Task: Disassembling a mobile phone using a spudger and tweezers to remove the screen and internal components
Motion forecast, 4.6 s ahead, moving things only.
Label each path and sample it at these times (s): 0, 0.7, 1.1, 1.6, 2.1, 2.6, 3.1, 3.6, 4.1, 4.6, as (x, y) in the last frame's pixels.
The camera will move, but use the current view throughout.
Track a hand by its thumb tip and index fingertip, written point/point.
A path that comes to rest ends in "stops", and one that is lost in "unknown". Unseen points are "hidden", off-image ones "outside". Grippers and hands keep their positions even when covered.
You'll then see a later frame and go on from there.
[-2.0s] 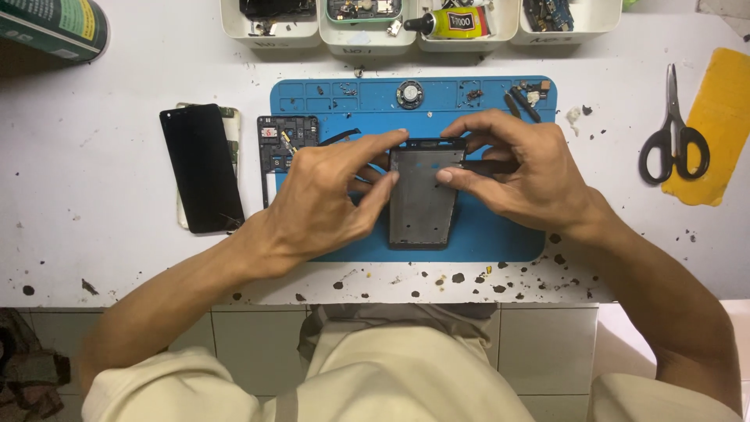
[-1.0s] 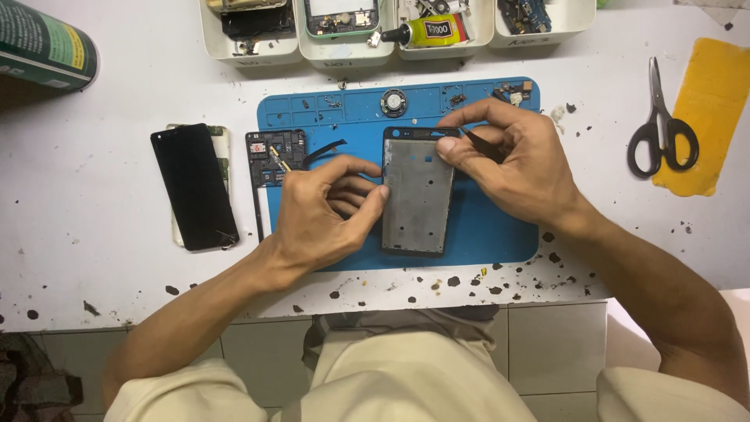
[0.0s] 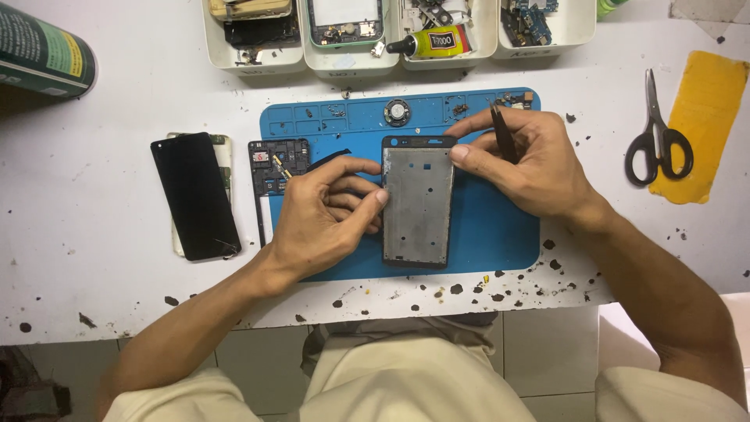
grey metal phone mid-frame: (418, 200) (426, 187) (430, 169) (434, 165) (453, 231) (429, 196) (432, 189) (425, 181) (417, 186) (415, 195)
black tweezers: (504, 135) (518, 121) (535, 113) (545, 110) (500, 139) (524, 128) (525, 121) (491, 157) (472, 169) (462, 174)
left hand: (385, 195)/(384, 174) (378, 185)/(390, 188) (406, 239)/(399, 165) (386, 243)/(402, 169) (408, 260)/(426, 220) (405, 231)/(396, 213) (393, 217)/(400, 205) (392, 210)/(394, 202) (387, 222)/(383, 164) (389, 224)/(380, 180)
right hand: (452, 154)/(448, 138) (470, 130)/(466, 123) (482, 112)/(481, 110) (491, 108)/(487, 103) (455, 190)/(448, 149) (469, 151)/(460, 136) (470, 139)/(463, 123) (445, 184)/(442, 102) (435, 193)/(436, 120) (436, 199)/(433, 118)

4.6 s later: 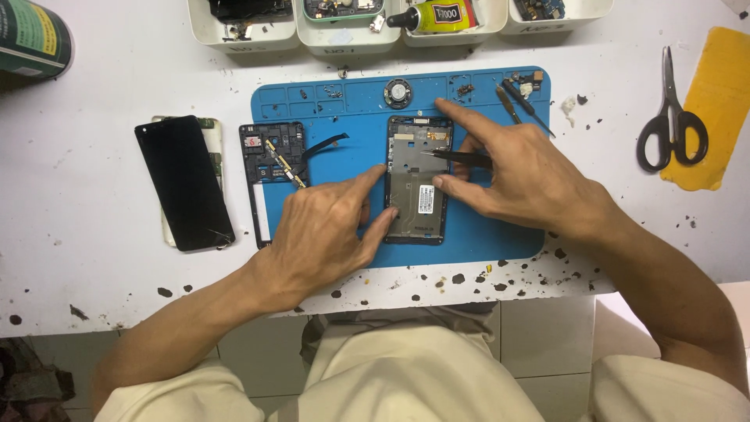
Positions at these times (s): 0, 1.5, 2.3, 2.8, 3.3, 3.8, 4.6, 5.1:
black tweezers: (469, 158) (581, 80) (464, 144) (461, 152) (491, 127) (476, 164) (477, 173) hidden
black touchscreen glass: (184, 183) (184, 183) (184, 183) (184, 183) (184, 183) (169, 185) (163, 203) (393, 189)
left hand: (391, 211)/(381, 165) (387, 237)/(399, 230) (388, 232)/(398, 229) (389, 232)/(396, 230) (229, 212)/(232, 164) (206, 213)/(92, 155) (190, 241)/(83, 150) (389, 258)/(377, 138)
right hand: (440, 185)/(438, 98) (611, 61)/(580, 61) (427, 160)/(457, 136) (424, 164)/(453, 143) (466, 180)/(464, 129) (474, 202)/(475, 145) (472, 206)/(481, 140) (406, 234)/(395, 151)

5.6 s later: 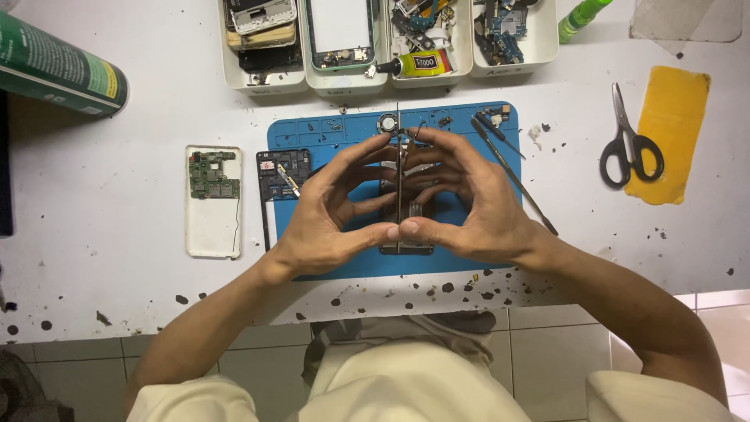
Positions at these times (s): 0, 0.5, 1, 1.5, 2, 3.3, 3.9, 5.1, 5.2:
black touchscreen glass: (397, 182) (403, 187) (382, 181) (361, 160) (352, 158) (346, 160) (354, 164) (372, 125) (381, 126)
grey LCD panel: (402, 188) (407, 187) (420, 177) (433, 169) (441, 156) (450, 154) (453, 160) (396, 192) (390, 194)
left hand: (400, 229)/(387, 139) (398, 240)/(392, 160) (378, 227)/(385, 162) (360, 185)/(371, 152) (375, 182)/(376, 156) (315, 155)/(361, 136) (315, 152)/(372, 133) (367, 222)/(389, 181) (378, 219)/(394, 178)
right hand: (400, 229)/(412, 131) (404, 224)/(418, 130) (439, 201)/(419, 130) (448, 168)/(423, 138) (435, 152)/(433, 133) (427, 163)/(435, 132) (440, 162)/(436, 126) (418, 192)/(411, 164) (413, 199)/(408, 171)

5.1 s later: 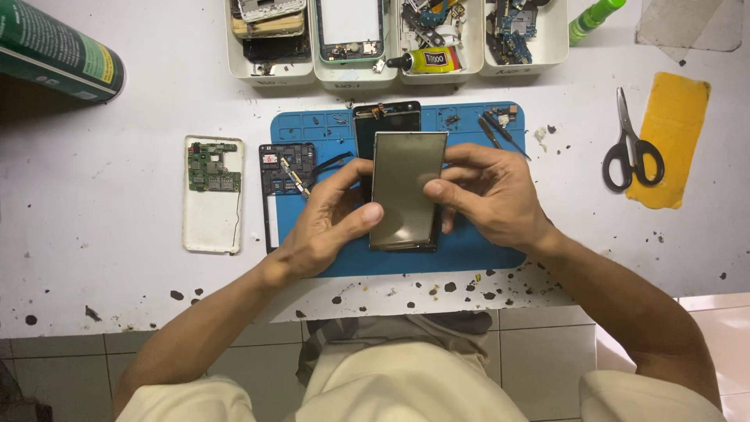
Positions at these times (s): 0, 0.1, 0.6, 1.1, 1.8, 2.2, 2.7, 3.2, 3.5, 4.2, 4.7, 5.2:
grey metal phone mid-frame: (432, 238) (432, 238) (432, 238) (432, 238) (432, 238) (432, 238) (432, 238) (432, 238) (432, 238) (432, 238) (417, 193) (433, 200)
black tweezers: (482, 221) (482, 221) (482, 221) (482, 221) (482, 221) (482, 221) (482, 221) (482, 221) (482, 221) (508, 175) (452, 222) (470, 204)
black touchscreen glass: (386, 121) (393, 122) (403, 127) (441, 140) (433, 149) (432, 147) (419, 184) (415, 206) (411, 205) (381, 214) (373, 211) (377, 208)
grey LCD panel: (405, 190) (399, 192) (385, 186) (293, 172) (192, 196) (200, 197) stops
left hand: (378, 219)/(399, 178) (389, 217)/(405, 176) (362, 179)/(386, 166) (283, 179)/(276, 136) (184, 199)/(142, 158) (196, 202)/(165, 174) (388, 195)/(383, 154) (383, 213)/(392, 184) (390, 210)/(384, 185) (364, 224)/(345, 140) (358, 221)/(349, 150) (361, 216)/(351, 145)
right hand: (428, 190)/(421, 162) (422, 197)/(417, 169) (421, 189)/(431, 139) (455, 150)/(449, 127) (460, 158)/(444, 136) (455, 162)/(442, 131) (449, 182)/(435, 168) (451, 166)/(441, 168) (507, 137)/(488, 161) (490, 214)/(488, 193) (418, 248)/(429, 214) (443, 274)/(451, 194)

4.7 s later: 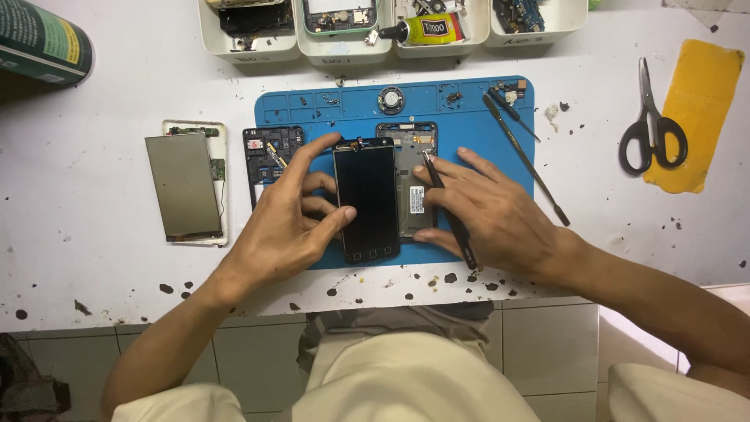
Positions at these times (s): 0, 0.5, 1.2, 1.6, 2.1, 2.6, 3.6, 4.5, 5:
grey metal phone mid-frame: (412, 183) (431, 190) (445, 194) stops
black tweezers: (451, 212) (472, 192) (501, 179) (504, 145) (476, 156) stops
black touchscreen glass: (367, 200) (371, 197) (378, 199) stops
left hand: (351, 212)/(339, 135) (354, 206)/(342, 129) (370, 211)/(354, 133) (378, 205)/(378, 184) (385, 221)/(385, 186) stops
right hand: (416, 239)/(427, 203) (441, 267)/(451, 182) (474, 246)/(484, 169) (453, 160)/(439, 141) (437, 167)/(437, 155) stops

